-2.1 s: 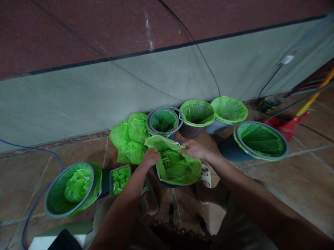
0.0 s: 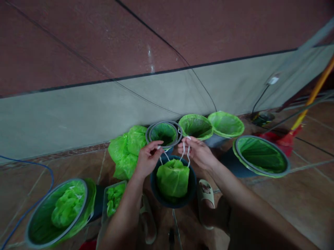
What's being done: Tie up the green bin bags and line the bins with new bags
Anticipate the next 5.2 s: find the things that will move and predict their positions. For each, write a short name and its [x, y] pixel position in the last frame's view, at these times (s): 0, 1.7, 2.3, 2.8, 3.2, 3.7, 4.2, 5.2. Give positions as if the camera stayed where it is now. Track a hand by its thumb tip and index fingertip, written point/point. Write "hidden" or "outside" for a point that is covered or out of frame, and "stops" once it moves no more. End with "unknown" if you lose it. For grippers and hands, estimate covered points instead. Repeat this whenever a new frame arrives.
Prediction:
green drawstring bin bag: [173, 178] [175, 184] [172, 181] [174, 185] [174, 185] [173, 180] [172, 180] [172, 183]
left hand: [163, 150]/[164, 143] [181, 161]/[182, 169] [174, 163]/[177, 163] [177, 166]/[181, 163] [178, 162]/[179, 161] [174, 159]/[176, 161] [166, 163]/[166, 166] [177, 160]/[178, 163]

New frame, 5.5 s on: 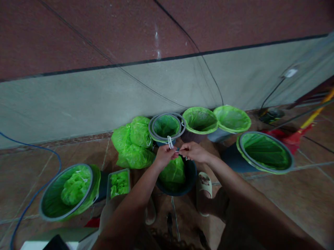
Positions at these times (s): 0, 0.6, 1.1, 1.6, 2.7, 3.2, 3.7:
green drawstring bin bag: [173, 172] [173, 173] [174, 173] [174, 173] [174, 171] [173, 169] [173, 165]
left hand: [178, 148]/[177, 150] [173, 154]/[178, 152] [175, 153]/[177, 145] [176, 153]/[178, 148] [175, 158]/[176, 161] [168, 140]/[169, 137] [171, 155]/[175, 152]
right hand: [177, 154]/[180, 156] [180, 155]/[180, 158] [177, 156]/[177, 158] [178, 154]/[178, 155] [182, 158]/[176, 151] [176, 150]/[174, 152] [178, 139]/[180, 141]

